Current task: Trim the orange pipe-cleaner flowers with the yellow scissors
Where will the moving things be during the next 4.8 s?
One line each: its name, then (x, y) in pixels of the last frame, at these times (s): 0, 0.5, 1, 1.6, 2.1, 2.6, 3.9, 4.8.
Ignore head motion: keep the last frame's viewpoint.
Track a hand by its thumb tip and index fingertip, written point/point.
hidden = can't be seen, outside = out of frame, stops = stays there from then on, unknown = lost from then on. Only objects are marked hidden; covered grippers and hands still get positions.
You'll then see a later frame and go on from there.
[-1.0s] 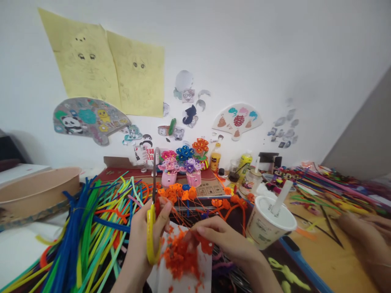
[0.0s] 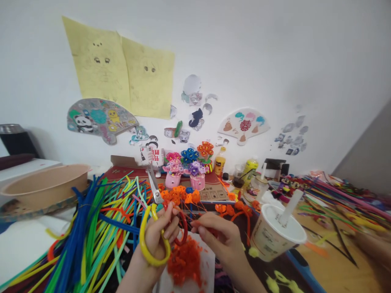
yellow and red handled scissors: (157, 199) (163, 200) (178, 205) (178, 208) (187, 219) (194, 230) (193, 230) (191, 230)
orange pipe-cleaner flower: (210, 234) (210, 282) (197, 284) (195, 241) (199, 233) (206, 240) (206, 242) (209, 243)
left hand: (179, 205)/(178, 216) (181, 212)/(176, 225) (193, 215)/(190, 234) (198, 219)/(193, 227) (188, 232)/(182, 227) (196, 246)/(185, 244) (195, 246)/(184, 250) (194, 243)/(188, 243)
right hand: (199, 231)/(190, 231) (203, 248)/(183, 258) (193, 256)/(191, 259) (201, 222)/(203, 237) (207, 214)/(205, 219) (211, 219)/(213, 236) (210, 217)/(210, 226) (212, 217)/(216, 226)

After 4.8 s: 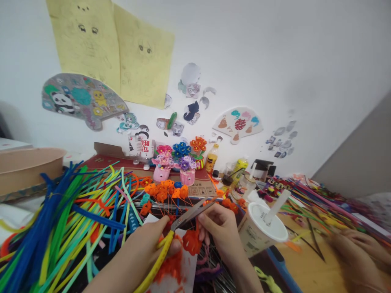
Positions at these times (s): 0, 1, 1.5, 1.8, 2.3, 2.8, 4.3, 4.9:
orange pipe-cleaner flower: (192, 242) (193, 243) (194, 244) (194, 245) (194, 250) (192, 246) stops
left hand: (176, 240)/(170, 240) (177, 236)/(174, 231) (183, 243)/(173, 253) (183, 242)/(171, 254) (180, 238)/(174, 247) (178, 245)/(170, 251) (181, 239)/(174, 248) (181, 240)/(174, 248)
right hand: (198, 214)/(201, 223) (197, 214)/(202, 223) (197, 215)/(202, 223) (198, 216)/(201, 221) (198, 216)/(202, 223) (198, 215)/(198, 220) (195, 214)/(197, 224) (193, 215)/(191, 223)

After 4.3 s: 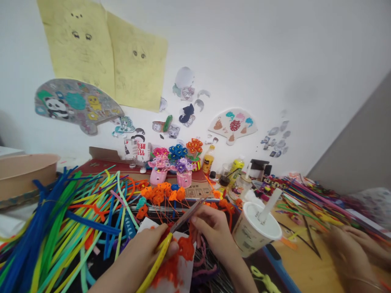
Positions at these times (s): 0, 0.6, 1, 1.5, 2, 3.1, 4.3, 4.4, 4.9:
left hand: (177, 242)/(170, 251) (177, 243)/(170, 251) (180, 245)/(171, 258) (179, 246)/(168, 259) (174, 240)/(169, 248) (177, 244)/(172, 250) (178, 242)/(173, 241) (178, 239)/(173, 240) (180, 240)/(172, 247)

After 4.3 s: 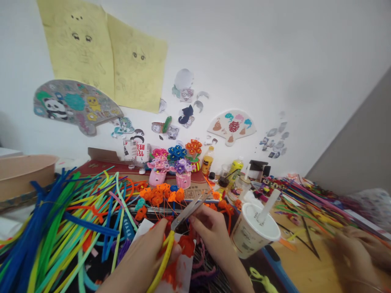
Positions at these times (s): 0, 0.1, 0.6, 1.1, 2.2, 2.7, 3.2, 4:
orange pipe-cleaner flower: (187, 246) (187, 245) (187, 247) (191, 244) (194, 242) (189, 248) (188, 246) (192, 245)
left hand: (177, 243)/(172, 243) (177, 241)/(172, 242) (179, 242)/(171, 249) (177, 242)/(170, 252) (174, 246)/(165, 259) (177, 239)/(173, 239) (180, 243)/(173, 247) (176, 243)/(168, 253)

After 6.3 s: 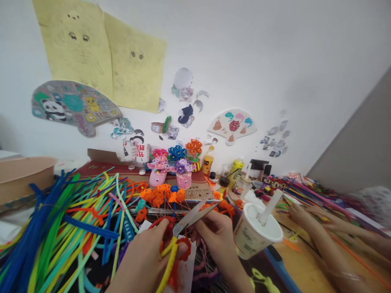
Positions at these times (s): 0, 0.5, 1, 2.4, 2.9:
orange pipe-cleaner flower: (183, 248) (185, 249) (182, 251) (189, 264) (192, 260)
left hand: (177, 242)/(172, 241) (177, 244)/(171, 245) (182, 246)/(174, 255) (180, 248)/(175, 256) (184, 248)/(174, 260)
right hand: (193, 218)/(191, 228) (190, 220)/(189, 231) (190, 229)/(187, 230) (196, 224)/(194, 228) (198, 226)/(195, 227)

